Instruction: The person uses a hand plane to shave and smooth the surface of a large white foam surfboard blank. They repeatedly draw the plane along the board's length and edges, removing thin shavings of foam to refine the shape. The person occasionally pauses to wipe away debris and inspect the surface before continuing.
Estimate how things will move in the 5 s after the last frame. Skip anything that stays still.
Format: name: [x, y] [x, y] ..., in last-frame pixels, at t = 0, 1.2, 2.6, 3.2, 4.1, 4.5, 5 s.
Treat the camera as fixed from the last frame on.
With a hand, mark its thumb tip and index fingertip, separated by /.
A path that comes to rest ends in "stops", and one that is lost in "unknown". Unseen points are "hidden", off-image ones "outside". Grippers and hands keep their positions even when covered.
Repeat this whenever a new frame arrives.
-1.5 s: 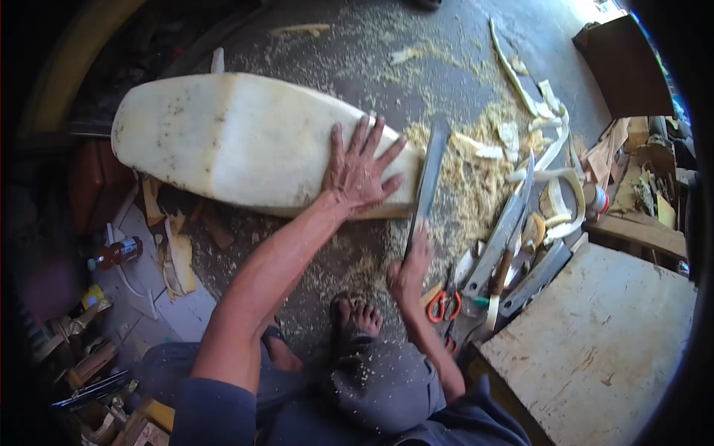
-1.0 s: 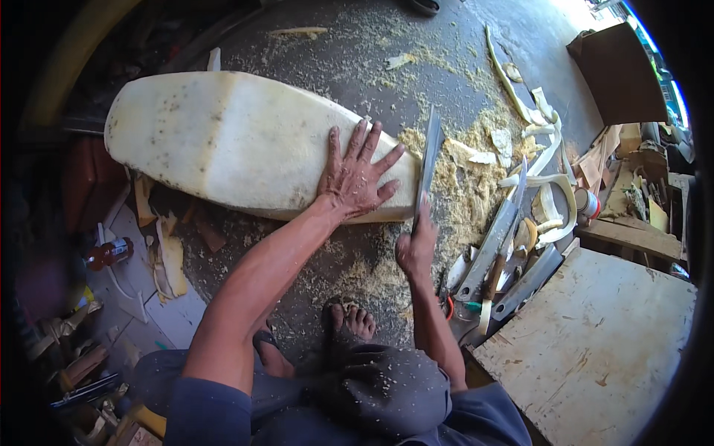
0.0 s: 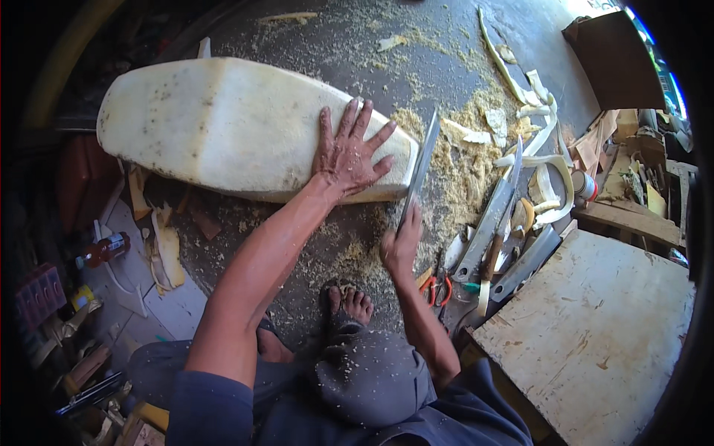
large white foam seat-shaped block: [254, 128] [253, 127] [239, 108] [238, 109] [229, 119] [236, 126] [238, 126]
wide flat metal rasp blade: [418, 176] [421, 167] [387, 194] [378, 210] [373, 225] [394, 183] [382, 207]
left hand: [392, 159]/[393, 122] [392, 158]/[395, 121] [355, 176]/[368, 140] [351, 176]/[367, 140] [357, 171]/[365, 134] [370, 163]/[373, 125] [366, 167]/[372, 128]
right hand: [394, 234]/[410, 197] [375, 282]/[390, 249] [370, 255]/[382, 218] [359, 273]/[371, 236] [353, 277]/[367, 241] [370, 249]/[385, 214] [368, 264]/[380, 228]

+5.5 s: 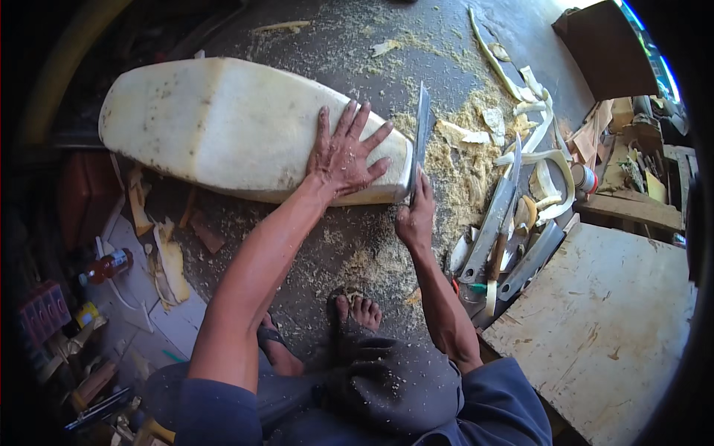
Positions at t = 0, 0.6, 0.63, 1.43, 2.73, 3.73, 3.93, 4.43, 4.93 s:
large white foam seat-shaped block: [251, 130] [255, 130] [258, 131] [317, 123] [357, 198] [362, 180] [341, 195] [378, 237] [358, 219]
wide flat metal rasp blade: [419, 145] [427, 150] [443, 142] [576, 126] [375, 316] [357, 285] [501, 274] [351, 330] [520, 252]
left hand: [385, 157]/[387, 118] [383, 145]/[382, 108] [383, 144]/[381, 106] outside/[384, 28] [441, 99]/[436, 152] [414, 75]/[435, 135] [391, 81]/[417, 131] [406, 179]/[428, 160] [397, 108]/[432, 150]
right hand: [391, 260]/[401, 223] [403, 230]/[422, 194] [418, 212]/[439, 177] [521, 243]/[498, 198] [453, 340]/[445, 350] [464, 322]/[439, 327] [515, 324]/[525, 310] [464, 346]/[451, 344] [525, 323]/[533, 305]

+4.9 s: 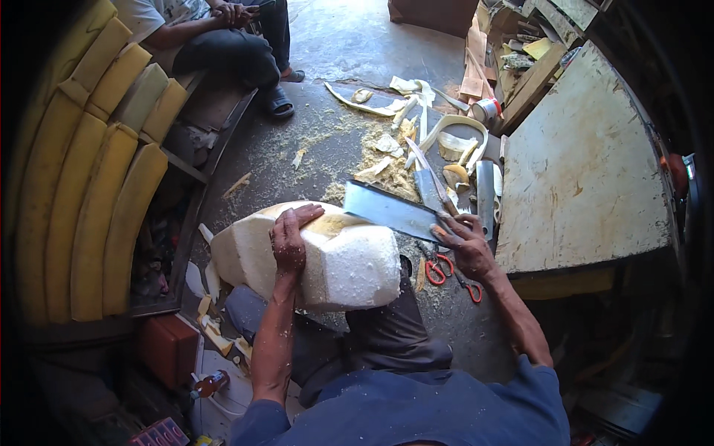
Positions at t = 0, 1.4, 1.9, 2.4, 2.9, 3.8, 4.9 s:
large white foam seat-shaped block: [308, 254] [300, 242] [307, 248] [308, 243] [303, 246] [302, 251] [291, 253]
wide flat metal rasp blade: [399, 214] [310, 273] [432, 229] [334, 278] [406, 239] [390, 266] [364, 245]
left hand: [291, 211]/[317, 212] [285, 204]/[306, 207] [289, 196]/[314, 202] [288, 197]/[315, 206] [290, 185]/[308, 195] [289, 192]/[310, 199] [279, 191]/[300, 202]
right hand: [451, 242]/[430, 230] [404, 272]/[375, 271] [468, 270]/[453, 257] [402, 292]/[374, 293] [446, 274]/[428, 264] [431, 287]/[414, 284] [421, 275]/[398, 275]

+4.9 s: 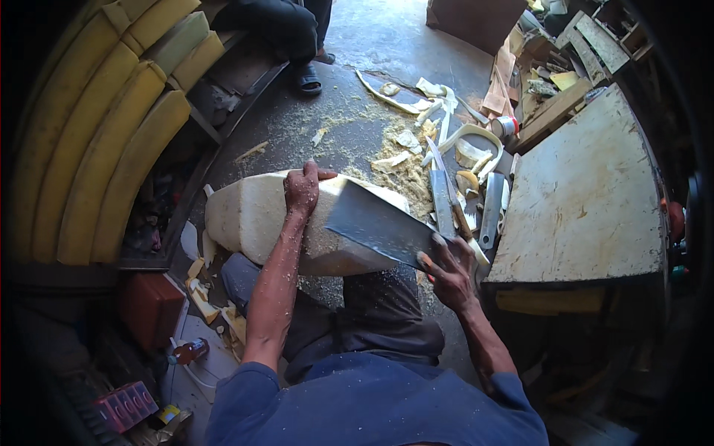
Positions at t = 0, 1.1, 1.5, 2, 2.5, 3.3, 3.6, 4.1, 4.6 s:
large white foam seat-shaped block: [309, 223] [298, 224] [294, 230] [295, 228] [286, 228] [303, 227] [310, 225] [327, 222] [320, 219]
wide flat metal rasp blade: [384, 227] [321, 252] [374, 228] [301, 233] [359, 216] [406, 178] [440, 253] [438, 278] [438, 278]
left hand: [311, 158]/[327, 174] [296, 186]/[319, 194] [286, 186]/[311, 192] [276, 196]/[302, 197] [274, 181]/[301, 184] [292, 171]/[311, 178] [296, 216]/[297, 196] [300, 238]/[291, 200] [325, 202]/[326, 180]
right hand: [433, 267]/[413, 262] [412, 265]/[381, 258] [441, 258]/[416, 249] [400, 259]/[365, 256] [429, 253]/[397, 244] [417, 255]/[416, 214] [428, 294]/[433, 275] [434, 270]/[436, 263] [436, 281]/[444, 279]

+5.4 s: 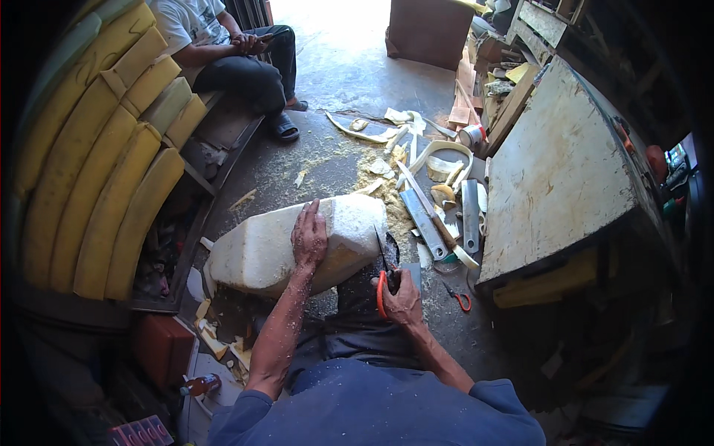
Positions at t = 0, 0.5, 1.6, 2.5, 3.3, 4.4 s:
large white foam seat-shaped block: [299, 245] [296, 248] [300, 265] [301, 274] [276, 258] [276, 237]
large orange-handled scissors: [385, 273] [381, 269] [386, 309] [417, 310] hidden [457, 305]
left hand: [319, 217]/[315, 201] [317, 226]/[313, 207] [296, 235]/[313, 231] [303, 249]/[319, 244] [243, 296]/[243, 289] [252, 276]/[261, 274]
right hand: [372, 283]/[395, 275] [373, 273]/[394, 279] [372, 322]/[399, 315] [407, 320]/[427, 322] [327, 217]/[329, 209] [417, 302]/[429, 277]

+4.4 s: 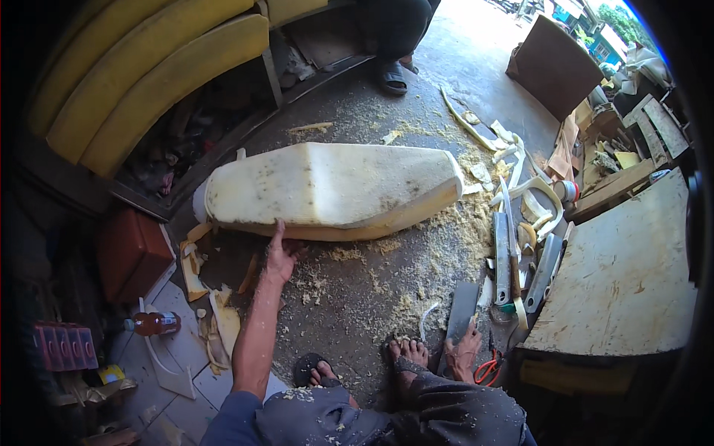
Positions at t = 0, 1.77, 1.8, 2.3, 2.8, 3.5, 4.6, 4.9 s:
large white foam seat-shaped block: [332, 190] [300, 307] [299, 306] [301, 304] stops
wide flat metal rasp blade: [460, 321] [417, 271] [416, 270] [392, 216] [405, 252] [379, 219] [399, 239] [402, 233]
left hand: [281, 223]/[291, 224] [270, 303]/[249, 281] [274, 302]/[254, 279] unknown
right hand: [449, 340]/[474, 320] [417, 299]/[413, 286] [415, 305]/[413, 291] [406, 252]/[401, 248] [429, 287]/[419, 280] [414, 243]/[404, 246] [414, 272]/[405, 267] [409, 260]/[403, 254]

